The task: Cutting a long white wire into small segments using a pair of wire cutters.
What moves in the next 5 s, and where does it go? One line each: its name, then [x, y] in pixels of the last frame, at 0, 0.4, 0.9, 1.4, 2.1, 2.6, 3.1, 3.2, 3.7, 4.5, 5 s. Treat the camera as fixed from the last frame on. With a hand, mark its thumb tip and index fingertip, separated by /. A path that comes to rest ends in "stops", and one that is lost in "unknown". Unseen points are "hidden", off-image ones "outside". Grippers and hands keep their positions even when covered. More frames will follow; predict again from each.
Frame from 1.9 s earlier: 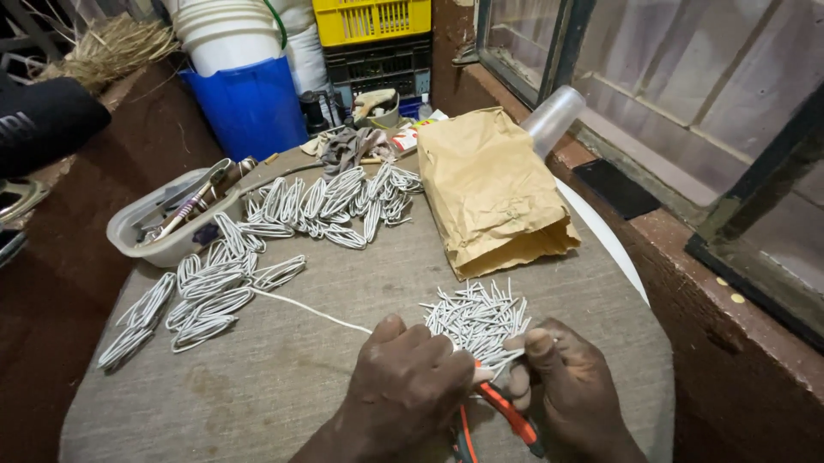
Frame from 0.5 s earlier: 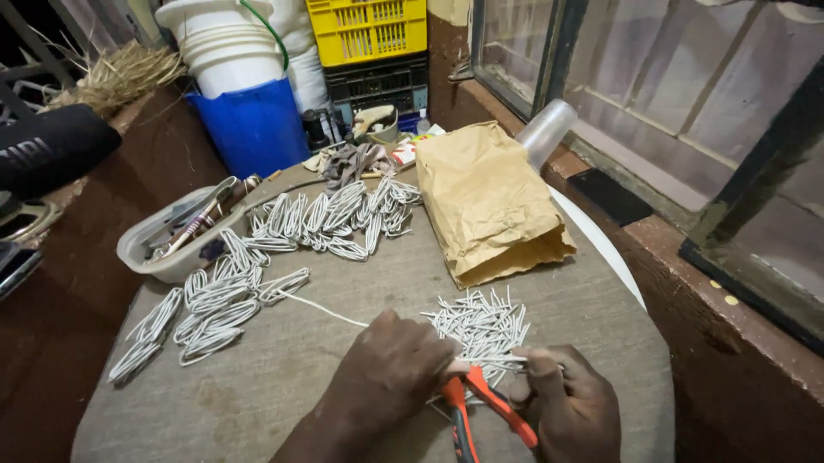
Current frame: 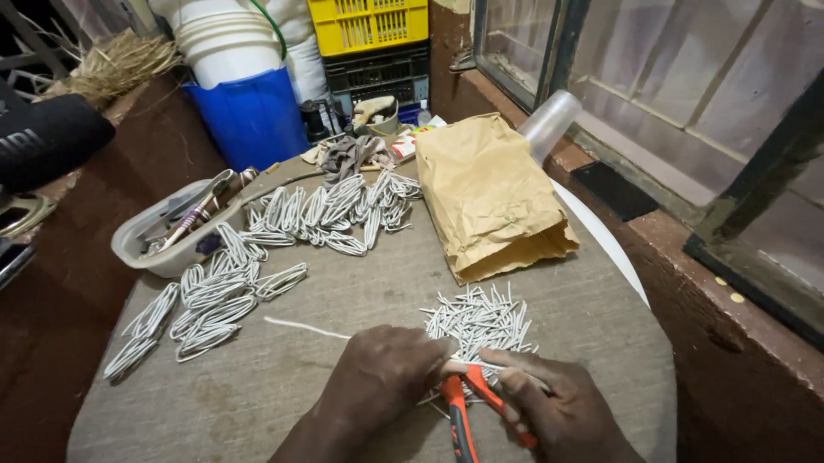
long white wire: [483, 367] [493, 362] [504, 357] [510, 356] [513, 337] [512, 335] [321, 393] [313, 388] [326, 389] [415, 299] [378, 287]
left hand: [454, 368]/[447, 355] [461, 369]/[469, 361] [475, 360]/[476, 350] [471, 381]/[499, 342] [471, 385]/[485, 332] [432, 380]/[469, 338] [455, 370]/[479, 327] [450, 374]/[474, 333] [455, 356]/[472, 311] [399, 294]/[405, 276] [370, 306]/[377, 300]
right hand: [503, 376]/[478, 353] [502, 374]/[487, 361] [551, 335]/[497, 359] [548, 323]/[509, 385] [510, 341]/[485, 373] [522, 354]/[524, 396] [515, 328]/[495, 373] [508, 330]/[509, 381] [491, 353]/[472, 362] [442, 404]/[479, 452] [469, 444]/[502, 364]

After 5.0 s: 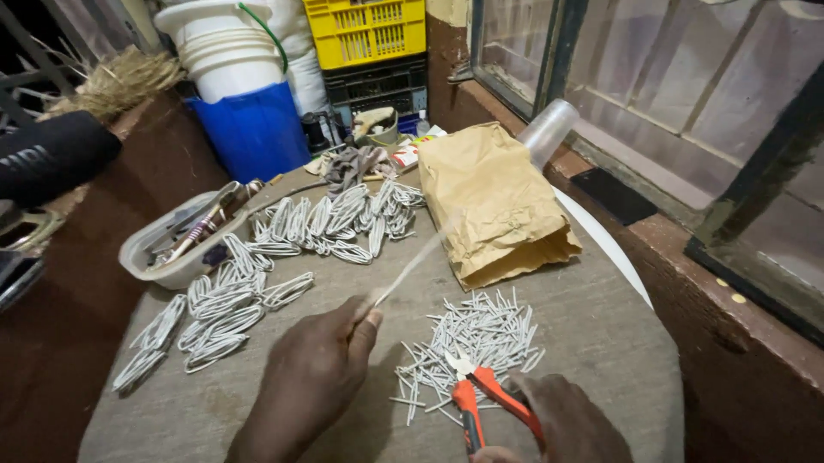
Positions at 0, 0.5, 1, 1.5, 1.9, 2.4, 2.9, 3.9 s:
orange-handled wire cutters: [475, 387] [472, 396] [556, 361] [581, 358] [567, 352] [543, 353] [516, 355] [516, 341]
long white wire: [384, 297] [289, 378] [316, 398] [321, 405] [327, 388] [317, 388] [319, 402] [311, 388]
left hand: [377, 317]/[383, 311] [407, 354]/[397, 360] [447, 336]/[443, 334] [474, 330]/[468, 338] [472, 326]/[469, 328] [472, 321]/[467, 320] [478, 327]/[473, 323] [469, 328]/[469, 316]
right hand: [477, 454]/[507, 372] [486, 425]/[501, 410] [549, 379]/[558, 401] [571, 364]/[520, 377] [559, 387]/[531, 380] [560, 413]/[530, 377] [532, 411]/[508, 361] [499, 366]/[508, 337]

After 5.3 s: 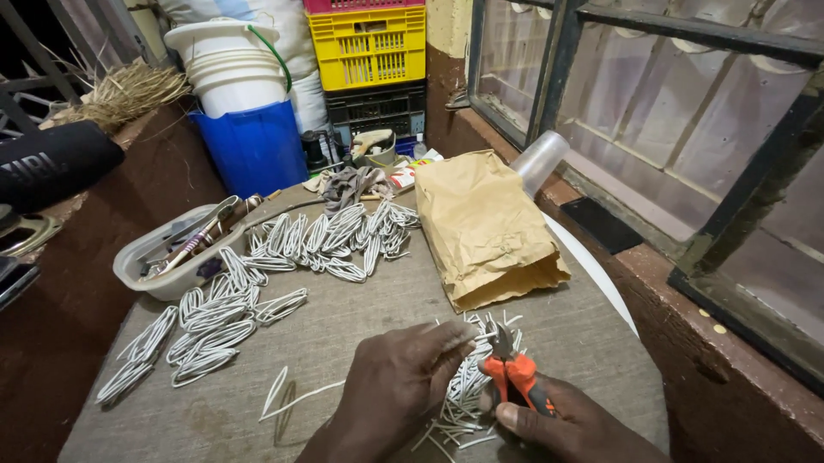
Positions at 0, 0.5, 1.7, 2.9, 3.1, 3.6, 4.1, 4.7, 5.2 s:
orange-handled wire cutters: [512, 372] [517, 373] [504, 376] [517, 368] [503, 378] [495, 381] [491, 371] [509, 367] [509, 360]
long white wire: [306, 396] [292, 394] [321, 423] [292, 408] [300, 416] [301, 427] [305, 418] [321, 355] [327, 364]
left hand: [471, 348]/[474, 332] [461, 346]/[462, 338] [461, 359]/[454, 367] [434, 349]/[429, 344] [439, 354]/[440, 340] [445, 348]/[436, 355] [450, 354]/[444, 356] [438, 352]/[434, 348] [436, 344]/[432, 322]
right hand: [498, 410]/[472, 397] [499, 401]/[493, 373] [488, 403]/[477, 369] [508, 397]/[504, 378] [491, 406]/[485, 377] [481, 410]/[468, 371] [474, 394]/[469, 362] [487, 386]/[487, 362] [491, 384]/[485, 370]

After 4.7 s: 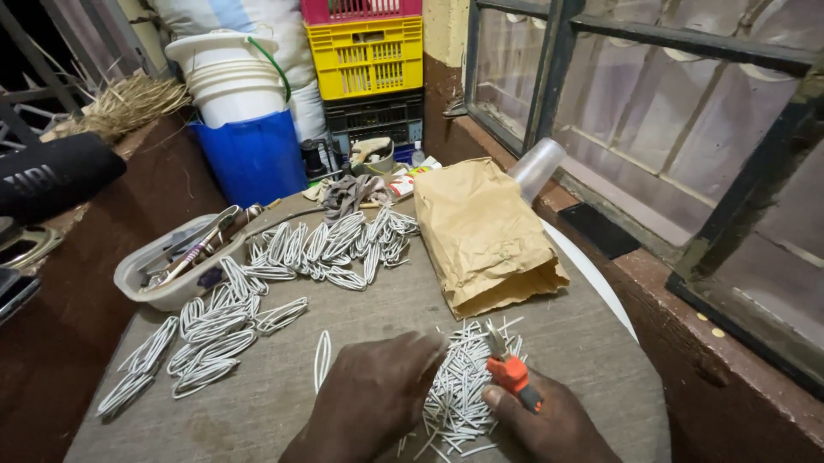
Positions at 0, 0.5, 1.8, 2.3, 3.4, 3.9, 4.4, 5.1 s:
orange-handled wire cutters: [510, 374] [510, 368] [492, 389] [502, 378] [494, 384] [481, 387] [476, 383] [497, 366]
long white wire: [322, 365] [328, 373] [331, 388] [347, 354] [433, 349] [434, 343] [435, 357] [439, 371]
left hand: [439, 361]/[434, 356] [437, 352]/[433, 330] [449, 360]/[437, 373] [452, 365]/[443, 367] [436, 359]/[406, 391] [430, 355]/[411, 382] [435, 369]/[434, 362] [459, 382]/[447, 367]
right hand: [488, 394]/[487, 369] [492, 392]/[486, 378] [476, 416]/[467, 391] [478, 398]/[472, 371] [469, 408]/[485, 452] [463, 428]/[481, 439] [456, 408]/[452, 411] [467, 379]/[476, 386]

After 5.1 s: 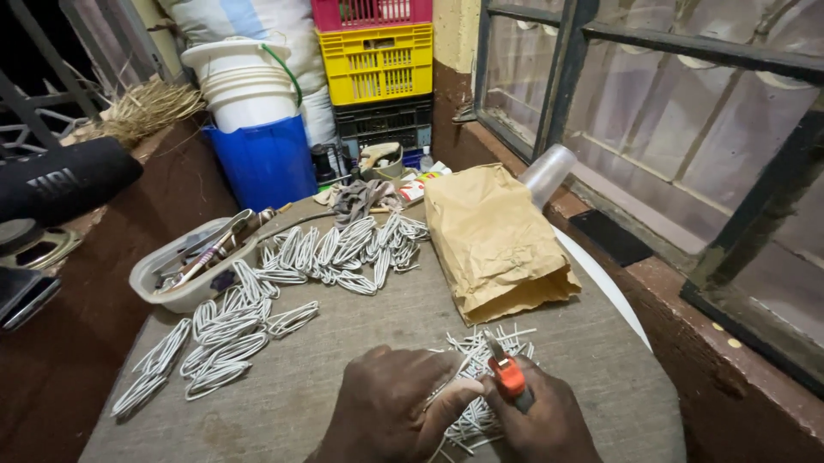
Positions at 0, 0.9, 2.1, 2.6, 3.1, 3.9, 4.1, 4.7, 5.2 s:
orange-handled wire cutters: [507, 373] [492, 409] [483, 392] [488, 384] [488, 384] [479, 409] [477, 428] [459, 448] [459, 448]
long white wire: [451, 377] [450, 346] [452, 356] [453, 350] [445, 360] [443, 338] [440, 339] [458, 357] [485, 371]
left hand: [471, 388]/[458, 373] [433, 349]/[453, 364] [444, 355]/[444, 378] [447, 367]/[451, 365] [456, 370]/[453, 354] [432, 350]/[451, 355] [435, 345]/[454, 356] [456, 363]/[458, 371] [469, 366]/[481, 390]
right hand: [477, 386]/[485, 392] [487, 448]/[454, 416] [467, 434]/[458, 406] [478, 424]/[462, 385] [467, 407]/[470, 400] outside/[456, 452] outside [482, 395]/[472, 392] [492, 389]/[485, 377]

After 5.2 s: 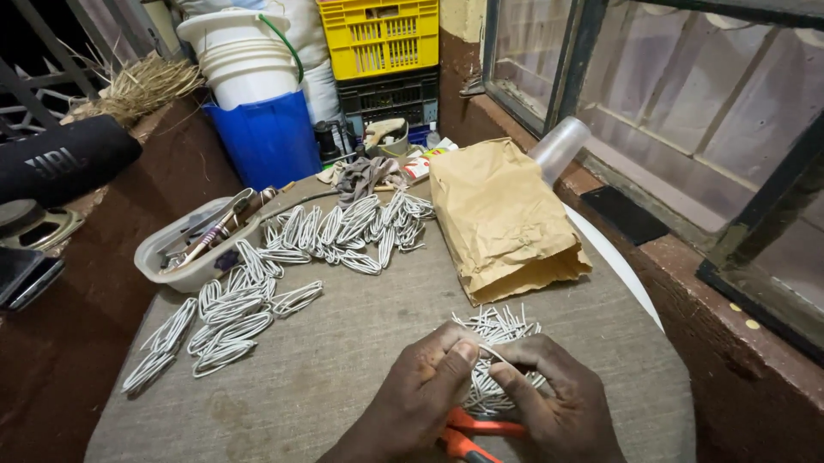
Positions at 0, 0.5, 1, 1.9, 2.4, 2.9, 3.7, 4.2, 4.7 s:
long white wire: [492, 352] [495, 355] [474, 357] [450, 359] [463, 360] [456, 348] [468, 358] [492, 309] [491, 333]
left hand: [476, 348]/[488, 371] [468, 344]/[495, 355] [462, 342]/[488, 322] [466, 372]/[442, 399] [452, 330]/[467, 343] [489, 364]/[486, 369] [474, 374]/[474, 383] [460, 342]/[478, 344] [455, 349]/[483, 336]
right hand: [499, 370]/[492, 358] [543, 354]/[534, 355] [525, 367]/[519, 369] [515, 373]/[506, 379] [495, 395]/[479, 387] [518, 369]/[500, 371] [485, 386]/[475, 396] [528, 373]/[514, 360] [543, 369]/[517, 386]

